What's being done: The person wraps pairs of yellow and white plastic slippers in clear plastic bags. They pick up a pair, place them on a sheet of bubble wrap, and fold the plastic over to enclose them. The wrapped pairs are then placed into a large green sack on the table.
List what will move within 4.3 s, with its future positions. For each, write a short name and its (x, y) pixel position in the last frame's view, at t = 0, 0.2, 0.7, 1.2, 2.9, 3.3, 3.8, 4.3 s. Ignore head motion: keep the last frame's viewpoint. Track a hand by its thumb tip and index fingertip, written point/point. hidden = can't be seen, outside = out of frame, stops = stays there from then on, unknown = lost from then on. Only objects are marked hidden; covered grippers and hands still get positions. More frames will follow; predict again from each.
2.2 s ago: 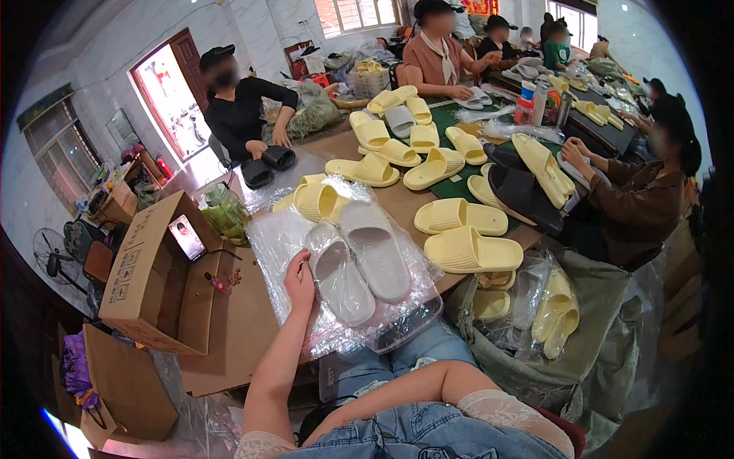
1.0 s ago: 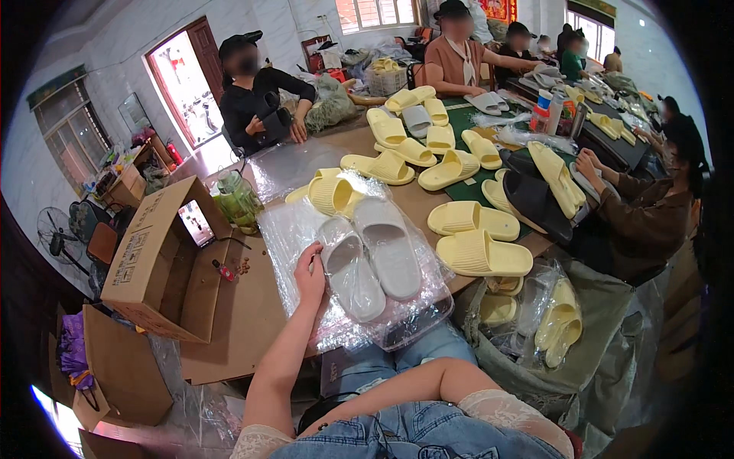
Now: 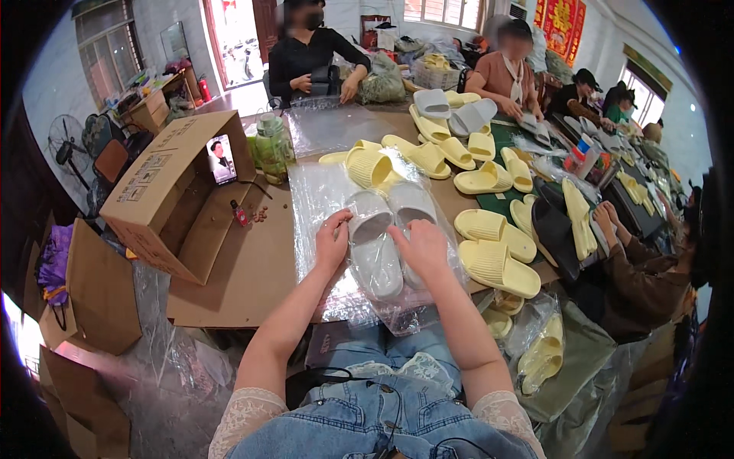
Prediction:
bagged pair of white slippers: (393, 239) (392, 239) (399, 261) (535, 278) (566, 351) stops
pair of yellow slippers: (498, 252) (498, 252) (498, 252) (498, 252) (480, 238) (502, 248) (479, 292) (414, 308)
left hand: (344, 223)/(349, 215) (345, 224)/(349, 215) (338, 219)/(338, 211) (336, 223)/(337, 213) (344, 229)/(344, 222) (350, 234)/(350, 228) (363, 262)/(363, 250) (379, 261)/(383, 254)
right hand: (388, 232)/(408, 230) (380, 225)/(401, 222) (402, 249)/(411, 252) (553, 283)/(559, 281) (485, 236)/(483, 227) (509, 245)/(507, 241) (481, 286)/(477, 282) (429, 302)/(433, 295)

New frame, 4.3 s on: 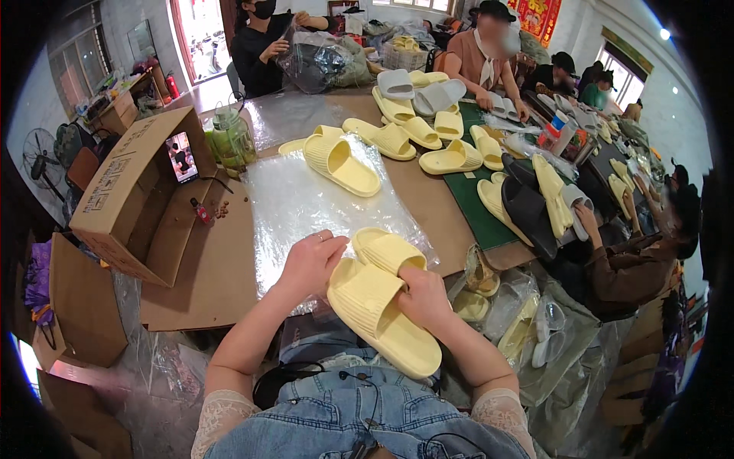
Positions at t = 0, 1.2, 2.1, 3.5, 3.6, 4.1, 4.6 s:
pair of yellow slippers: (382, 296) (385, 294) (366, 214) (355, 223) stops
clear plastic bag: (342, 229) (363, 190) (375, 226) (357, 231) (358, 229) (365, 237) (365, 237)
left hand: (341, 250)/(345, 242) (366, 272)/(374, 261) (383, 316)/(391, 310) (330, 223)/(322, 201) (333, 221)/(324, 200) (333, 223)/(325, 202) (311, 210)/(307, 196)
right hand: (397, 290)/(401, 282) (385, 300)/(393, 290) (359, 206)/(375, 198) (377, 257)/(384, 257) (366, 227)/(379, 229) (350, 223)/(371, 219) (356, 218)/(367, 219)

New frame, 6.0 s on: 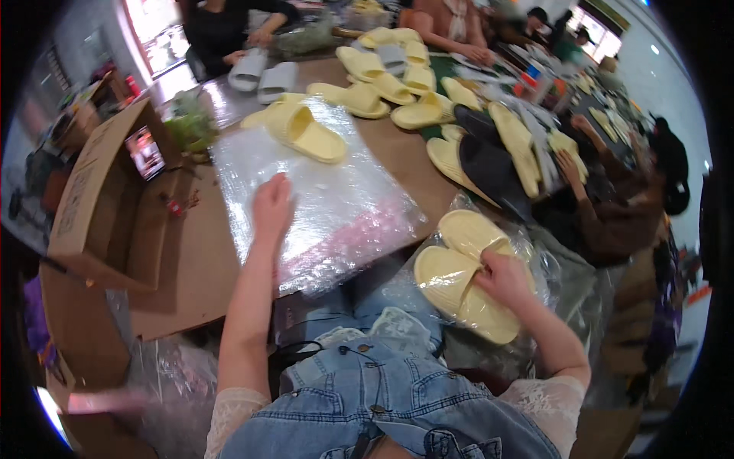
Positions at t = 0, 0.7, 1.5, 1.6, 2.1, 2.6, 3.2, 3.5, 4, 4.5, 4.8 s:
pair of yellow slippers: (470, 273) (515, 282) (462, 275) (468, 286) stops
clear plastic bag: (466, 275) (501, 288) (457, 281) (463, 292) (463, 292) (463, 292) hidden hidden hidden hidden hidden
pair of yellow slippers: (517, 146) (517, 146) (517, 146) (517, 146) (515, 138) (449, 47) (292, 163) (300, 172) (304, 167) (338, 194) (330, 201)
right hand: (477, 275)/(486, 265) (491, 289)/(493, 282) (436, 292)/(442, 291) (454, 276)/(459, 279) (514, 152)/(519, 160) (467, 52)/(470, 58) (294, 188)/(297, 177) (305, 177)/(309, 160) (308, 166)/(306, 167) (334, 183)/(341, 183) (333, 196)/(336, 190)

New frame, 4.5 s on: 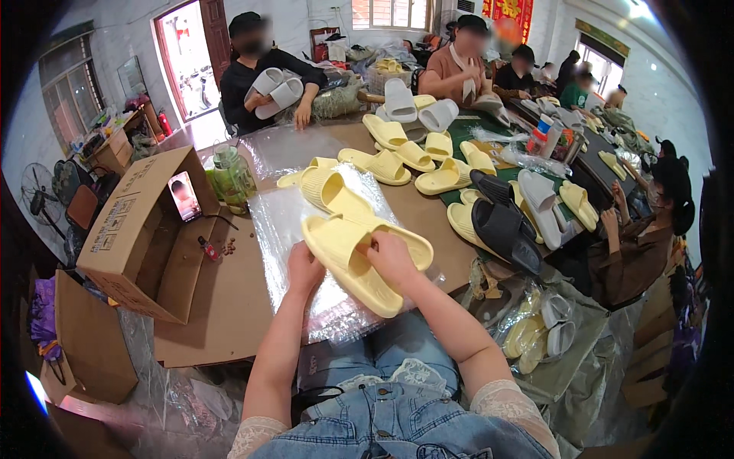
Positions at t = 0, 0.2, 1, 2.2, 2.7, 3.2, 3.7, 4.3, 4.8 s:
pair of yellow slippers: (365, 255) (356, 260) (363, 251) (373, 254) (390, 248) (453, 279) (389, 319) (378, 329) (356, 302)
clear plastic bag: hidden hidden hidden (327, 262) (327, 262) (340, 262) (343, 256) (346, 254) (328, 268)
left hand: (323, 250)/(320, 243) (315, 253)/(314, 244) (315, 252)/(315, 240) (316, 251)/(316, 240) (324, 255)/(319, 242) (340, 280)/(334, 260) (339, 265)/(339, 262) (351, 286)/(352, 283) (365, 305)/(365, 299)
right hand: (361, 244)/(367, 245) (359, 256)/(363, 251) (370, 252)/(370, 248) (371, 246)/(385, 253) (393, 238)/(405, 246) (459, 276)/(457, 279) (395, 322)/(411, 320) (386, 320)/(401, 322) (359, 307)/(368, 301)

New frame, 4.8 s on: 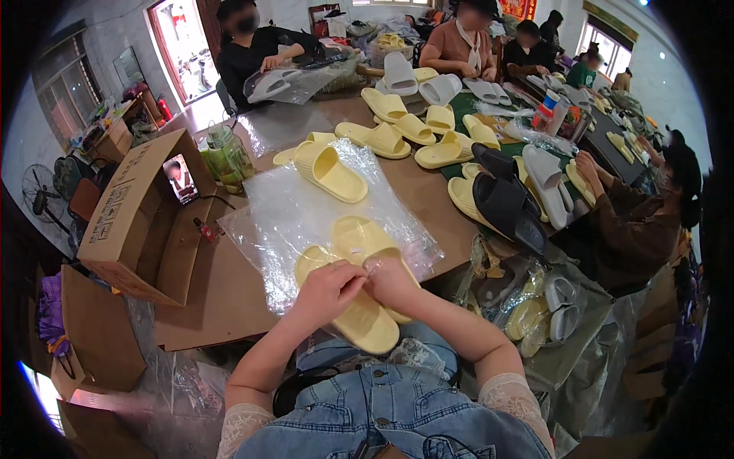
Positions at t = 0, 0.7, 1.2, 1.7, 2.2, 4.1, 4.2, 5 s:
pair of yellow slippers: (356, 279) (366, 225) (365, 224) stops
clear plastic bag: (321, 243) (374, 236) (370, 239) (366, 242) stops
left hand: (362, 282)/(362, 276) (393, 315)/(398, 309) (346, 238)/(338, 210) (335, 239)/(322, 208) (330, 237)/(322, 213) (323, 233)/(318, 213) stops
right hand: (358, 284)/(367, 278) (365, 223)/(378, 230) (362, 264)/(371, 235) (381, 241)/(385, 241) (350, 223)/(371, 224) stops

